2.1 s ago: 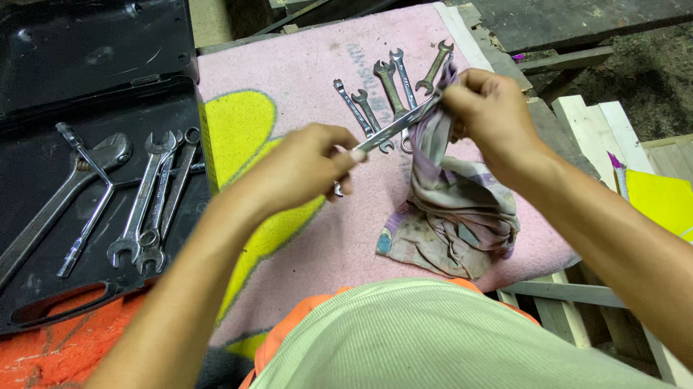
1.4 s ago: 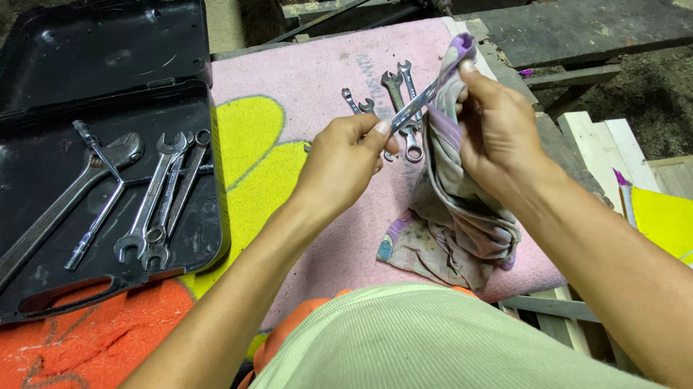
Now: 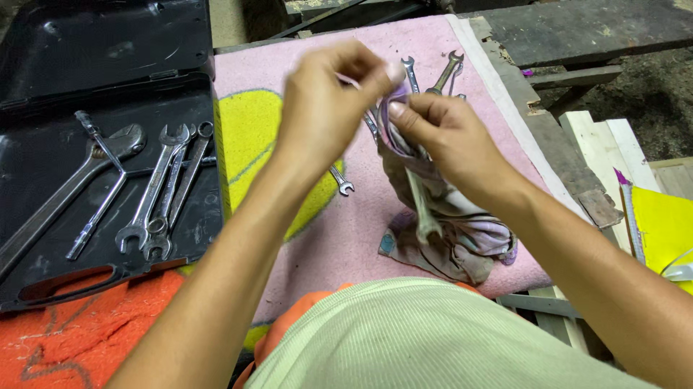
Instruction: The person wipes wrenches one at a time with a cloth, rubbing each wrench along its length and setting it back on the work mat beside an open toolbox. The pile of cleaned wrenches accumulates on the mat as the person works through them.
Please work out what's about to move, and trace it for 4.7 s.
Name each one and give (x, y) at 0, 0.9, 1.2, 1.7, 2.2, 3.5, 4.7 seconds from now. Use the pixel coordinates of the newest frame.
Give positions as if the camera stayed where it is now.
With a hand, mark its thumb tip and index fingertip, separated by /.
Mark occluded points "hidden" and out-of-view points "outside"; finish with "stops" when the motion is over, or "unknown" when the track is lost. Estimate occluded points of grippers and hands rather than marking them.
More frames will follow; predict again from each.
long silver combination wrench: (413, 173) (390, 131) (346, 139) (403, 132) (394, 141) (409, 119) (422, 120)
stained grey and purple cloth: (442, 211) (449, 196) (441, 227) (445, 197) (450, 198) (450, 195) (454, 188)
left hand: (395, 66)/(382, 74) (333, 162)/(327, 176) (290, 100)/(297, 106) (354, 163)/(361, 167) (346, 173)/(358, 179) (369, 139)/(373, 145) (400, 142)/(405, 135)
right hand: (392, 114)/(385, 138) (458, 75)/(445, 90) (417, 172)/(414, 176) (481, 74)/(459, 92) (451, 94)/(450, 107) (457, 92)/(451, 101) (466, 62)/(477, 61)

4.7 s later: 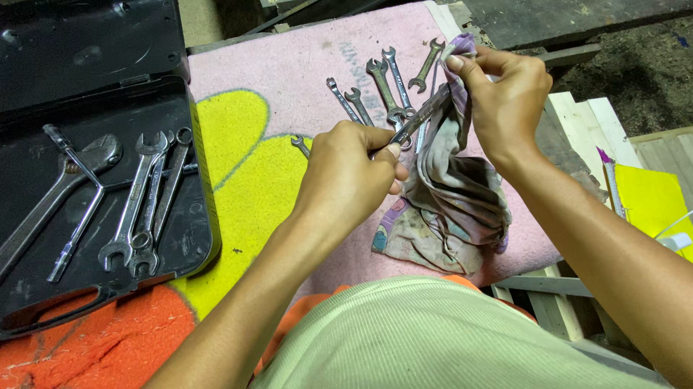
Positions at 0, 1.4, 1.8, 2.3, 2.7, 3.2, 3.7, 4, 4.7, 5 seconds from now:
long silver combination wrench: (414, 122) (429, 96) (432, 97) (427, 157) (385, 176) (359, 160) (293, 129) (298, 127) (350, 133) (363, 156)
stained grey and purple cloth: (449, 189) (445, 212) (442, 209) (436, 206) (430, 228) (429, 237) (428, 235) (420, 224) (455, 212) (442, 213)
left hand: (392, 148)/(397, 139) (416, 124)/(433, 127) (414, 140)/(429, 135) (390, 75)/(390, 97) (376, 96)/(388, 87) (301, 86)/(304, 101) (260, 101)/(278, 102) (262, 112)/(278, 108) (363, 119)/(380, 121) (331, 155)/(352, 151)
right hand: (455, 58)/(466, 57) (452, 72)/(424, 72) (459, 61)/(428, 69) (446, 65)/(416, 106) (380, 126)/(366, 132) (338, 148)/(342, 182) (352, 143)/(358, 159) (375, 123)/(372, 129) (383, 197)/(388, 209) (429, 126)/(420, 134)

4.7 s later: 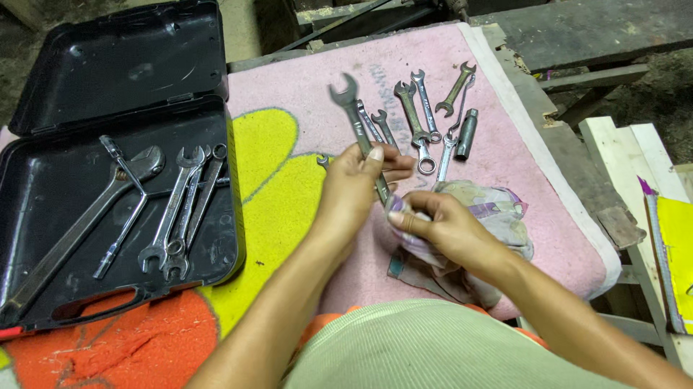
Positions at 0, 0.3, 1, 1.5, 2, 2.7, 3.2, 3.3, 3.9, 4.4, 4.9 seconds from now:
long silver combination wrench: (368, 151) (379, 173) (387, 155) (378, 131) (406, 132) (409, 150) (407, 170) (406, 176) (350, 91) (404, 136) (360, 177)
stained grey and purple cloth: (466, 232) (453, 232) (451, 218) (414, 184) (421, 206) (439, 205) (427, 212) (430, 211) (433, 203) (449, 201) (433, 224)
left hand: (380, 140)/(396, 142) (348, 173)/(368, 169) (376, 170)/(396, 171) (358, 152)/(386, 152) (384, 154)/(393, 182) (390, 173)/(373, 207) (383, 96)/(366, 92) (379, 101)/(367, 102) (283, 59)/(286, 73) (350, 162)/(354, 192) (395, 153)/(404, 179)
right hand: (396, 213)/(400, 224) (445, 147)/(436, 154) (416, 115)/(385, 121) (402, 93)/(408, 106) (453, 87)/(421, 97) (442, 89)/(413, 99) (399, 108)/(383, 135) (389, 108)/(380, 141) (426, 99)/(418, 118) (509, 75)/(479, 102) (414, 99)/(410, 135)

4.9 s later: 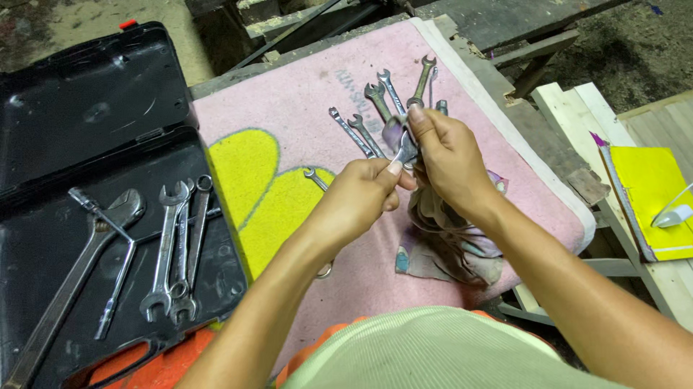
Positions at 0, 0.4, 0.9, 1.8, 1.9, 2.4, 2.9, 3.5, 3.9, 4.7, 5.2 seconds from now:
long silver combination wrench: (370, 194) (345, 210) (366, 206) (388, 209) (362, 219) (360, 200) (388, 193) (412, 182) (396, 190) (407, 184) (439, 171)
stained grey and purple cloth: (449, 227) (449, 239) (465, 236) (466, 240) (464, 241) (465, 243) (467, 238) (463, 224) (472, 230) (472, 222) (475, 212)
left hand: (402, 166)/(412, 188) (366, 191)/(379, 211) (382, 187)/(392, 210) (428, 197)/(418, 216) (425, 209)/(410, 218) (408, 194)/(406, 195) (424, 195)/(418, 220) (405, 189)/(402, 218) (382, 198)/(373, 229) (392, 185)/(399, 221) (429, 179)/(443, 203)
right hand: (412, 112)/(411, 145) (393, 187)/(390, 170) (398, 160)/(401, 176) (409, 168)/(421, 190) (416, 180)/(432, 204) (411, 165)/(421, 187) (423, 173)/(410, 177) (467, 128)/(454, 136) (450, 156)/(443, 166) (491, 168)/(485, 162) (509, 133)/(500, 126)

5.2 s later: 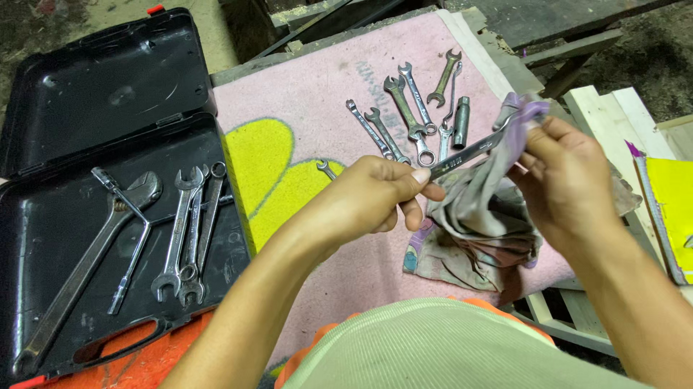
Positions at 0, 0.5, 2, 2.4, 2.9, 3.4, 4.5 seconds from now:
long silver combination wrench: (442, 168) (430, 181) (434, 183) (429, 182) (354, 131) (412, 151) (436, 139)
stained grey and purple cloth: (479, 211) (480, 213) (453, 234) (453, 234) (462, 230) (473, 213) (468, 212)
left hand: (429, 175)/(443, 201) (460, 177)/(439, 205) (415, 123)/(395, 132) (401, 109)/(385, 121) (297, 80)/(302, 103) (340, 164)/(348, 172) (399, 171)/(416, 195)
right hand: (519, 130)/(510, 122) (496, 123)/(484, 120) (415, 165)/(399, 162) (410, 165)/(396, 180) (448, 166)/(433, 169) (505, 120)/(493, 125) (464, 92)/(436, 100)

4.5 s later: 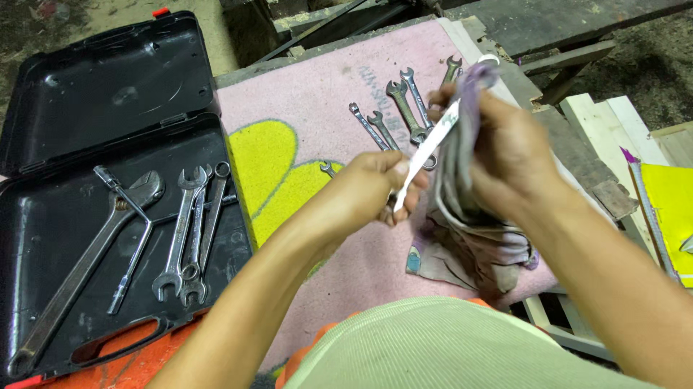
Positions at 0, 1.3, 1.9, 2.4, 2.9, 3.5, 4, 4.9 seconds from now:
long silver combination wrench: (440, 133) (367, 132) (435, 137) (458, 99) (444, 85) (392, 90) (429, 79) (444, 120)
stained grey and purple cloth: (471, 205) (463, 230) (477, 196) (475, 186) (480, 176) (481, 181) (463, 198) (467, 179)
left hand: (403, 165)/(420, 188) (321, 85)/(327, 97) (383, 184)/(382, 195) (407, 152)/(416, 161) (397, 146)/(407, 155) (357, 153)/(366, 161) (396, 140)/(406, 148) (400, 171)/(404, 174)
right hand: (467, 87)/(439, 95) (420, 189)/(409, 192) (504, 69)/(478, 93) (498, 69)/(491, 72) (523, 59)/(496, 70) (484, 75)/(480, 80) (465, 96)/(439, 93) (498, 66)/(482, 70)

